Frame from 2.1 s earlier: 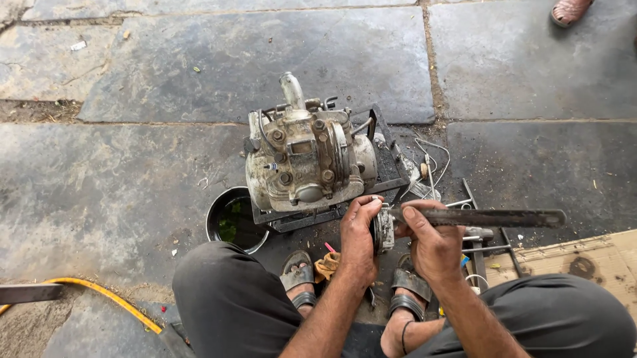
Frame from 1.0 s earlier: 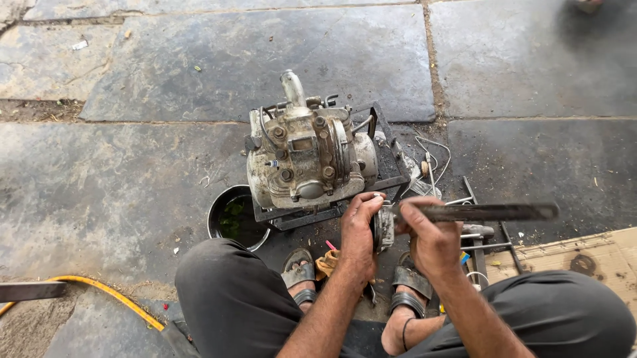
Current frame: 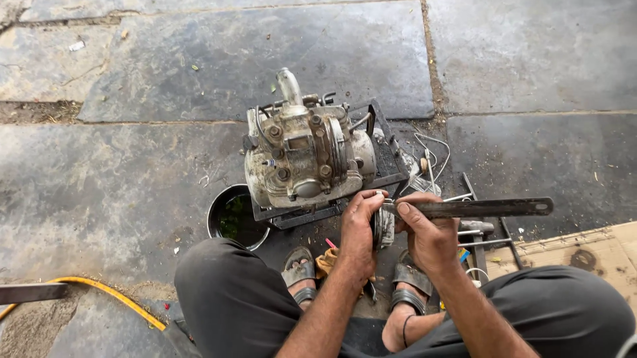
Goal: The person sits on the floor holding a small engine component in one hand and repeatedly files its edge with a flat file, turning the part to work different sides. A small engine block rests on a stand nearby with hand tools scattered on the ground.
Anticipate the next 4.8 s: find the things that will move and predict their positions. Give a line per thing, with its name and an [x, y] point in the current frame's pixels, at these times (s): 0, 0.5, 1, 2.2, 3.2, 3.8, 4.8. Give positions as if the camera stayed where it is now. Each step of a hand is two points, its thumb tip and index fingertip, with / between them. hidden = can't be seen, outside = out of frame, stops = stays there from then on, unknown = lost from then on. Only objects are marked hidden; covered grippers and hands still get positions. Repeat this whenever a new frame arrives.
round metal engine cover: [384, 225] [380, 226] [376, 224] [379, 226] [375, 223] [373, 223] [368, 220]
long flat metal blade: [469, 208] [471, 214] [465, 215] [466, 218] [465, 219] [459, 217] [453, 226]
left hand: [375, 198]/[384, 194] [371, 200]/[381, 195] [369, 198]/[377, 193] [369, 198]/[378, 195] [365, 195]/[374, 193] [363, 194]/[373, 195] [360, 194]/[369, 195]
right hand: [403, 208]/[403, 205] [405, 212]/[403, 206] [402, 219]/[400, 215] [397, 213]/[394, 211] [391, 217]/[387, 215] [390, 221]/[385, 225] [381, 233]/[381, 232]

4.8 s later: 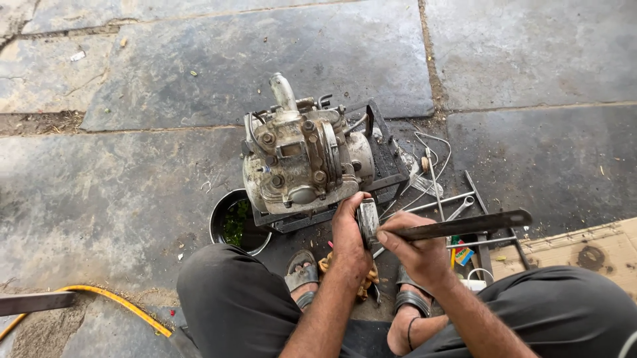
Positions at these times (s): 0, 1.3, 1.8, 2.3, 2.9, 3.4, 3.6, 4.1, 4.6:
round metal engine cover: [368, 222] [375, 223] [372, 222] [368, 220] [377, 229] [377, 231] [379, 231] [376, 228] [377, 224]
long flat metal blade: [454, 227] [463, 216] [462, 217] [456, 228] [461, 209] [462, 213] [465, 223] [462, 221] [455, 205]
right hand: [380, 235]/[380, 234] [391, 220]/[387, 220] [393, 225]/[390, 226] [384, 234]/[384, 229] [394, 225]/[390, 226] [393, 227]/[389, 230] stops

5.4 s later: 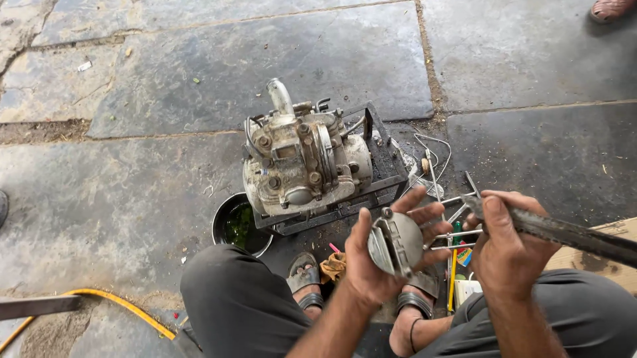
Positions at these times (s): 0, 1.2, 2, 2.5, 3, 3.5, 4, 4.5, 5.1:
round metal engine cover: [395, 244] [392, 230] [393, 231] [391, 229] [379, 223] [382, 227] [387, 224] [387, 223] [391, 225]
long flat metal blade: [557, 232] [508, 235] [513, 241] [518, 253] [522, 232] [497, 246] [498, 241] [506, 253] [510, 229]
left hand: [358, 204]/[416, 193] [415, 261]/[389, 178] [426, 260]/[384, 175] [417, 269]/[385, 173] [356, 228]/[392, 182] [373, 235]/[395, 185] [391, 249]/[393, 185] [403, 254]/[384, 180] [414, 266]/[386, 183]
right hand: [494, 199]/[490, 202] [418, 224]/[416, 216] [416, 233]/[416, 226] [417, 233]/[418, 226] [438, 213]/[438, 207] [410, 221]/[404, 213] [408, 215]/[405, 208] [409, 219]/[409, 212] [416, 217]/[416, 211]

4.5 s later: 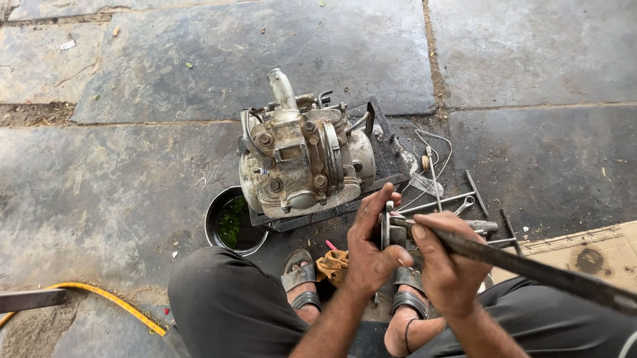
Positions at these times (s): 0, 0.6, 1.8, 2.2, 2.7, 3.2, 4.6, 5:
round metal engine cover: [392, 229] [397, 231] [381, 243] [378, 243] [394, 254] [391, 247] [383, 235] [383, 235]
long flat metal blade: [518, 266] [522, 240] [510, 199] [484, 182] [467, 183] [465, 187] [504, 167] [501, 200]
left hand: [410, 264]/[389, 183] [421, 276]/[392, 186] [379, 244]/[399, 215] [384, 224]/[402, 222] [391, 218]/[415, 233] [380, 202]/[405, 224] [353, 197]/[398, 206] [352, 211]/[386, 196]
right hand: [415, 225]/[415, 218] [422, 223]/[422, 217] [428, 219]/[426, 211] [412, 217]/[411, 214] [416, 221]/[416, 219] [408, 223]/[411, 221] [437, 184]/[436, 182] [437, 210]/[424, 206]

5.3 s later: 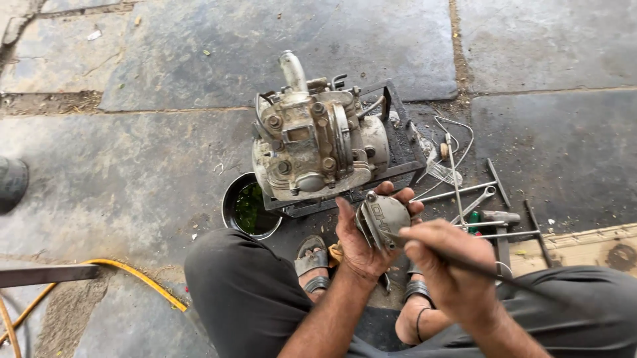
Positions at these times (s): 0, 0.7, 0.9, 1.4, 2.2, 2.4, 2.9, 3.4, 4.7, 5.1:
round metal engine cover: [383, 221] [383, 216] [384, 213] [385, 211] [387, 209] [386, 208] [386, 208] [385, 208] [397, 206] [399, 212]
long flat metal blade: [478, 270] [417, 300] [405, 287] [516, 271] [489, 251] [483, 259] [493, 255] [532, 248] [456, 297] [521, 291]
left hand: [334, 197]/[390, 186] [356, 202]/[381, 186] [348, 200]/[385, 187] [341, 194]/[380, 181] [354, 194]/[377, 192] [354, 193]/[374, 192] [352, 195]/[373, 196] [351, 197]/[370, 193] [349, 197]/[391, 172] [347, 193]/[398, 179]
right hand: [409, 243]/[405, 230] [383, 257]/[384, 245] [384, 254]/[385, 237] [437, 236]/[440, 222] [414, 220]/[419, 216] [409, 220]/[414, 218] [416, 220]/[419, 218] [444, 210]/[446, 211] [409, 240]/[411, 234] [435, 247]/[432, 241]

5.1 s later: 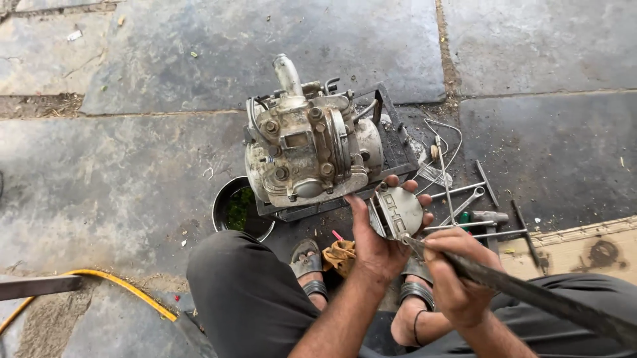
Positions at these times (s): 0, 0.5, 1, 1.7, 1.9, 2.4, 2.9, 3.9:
round metal engine cover: [395, 213] [396, 216] [395, 226] [394, 223] [395, 224] [399, 220] [391, 222] [399, 221]
long flat metal blade: [518, 289] [506, 280] [478, 288] [434, 306] [428, 306] [408, 295] [424, 300] [465, 295]
left hand: [344, 194]/[395, 179] [346, 194]/[400, 178] [353, 210]/[402, 188] [356, 211]/[394, 190] [353, 210]/[395, 189] [358, 210]/[398, 188] [342, 206]/[394, 187] [354, 206]/[399, 185]
right hand: [432, 247]/[429, 241] [429, 235]/[432, 228] [421, 245]/[427, 235] [389, 257]/[393, 250] [391, 264]/[395, 255] [383, 249]/[384, 239] [388, 258]/[389, 252] [401, 250]/[407, 244]

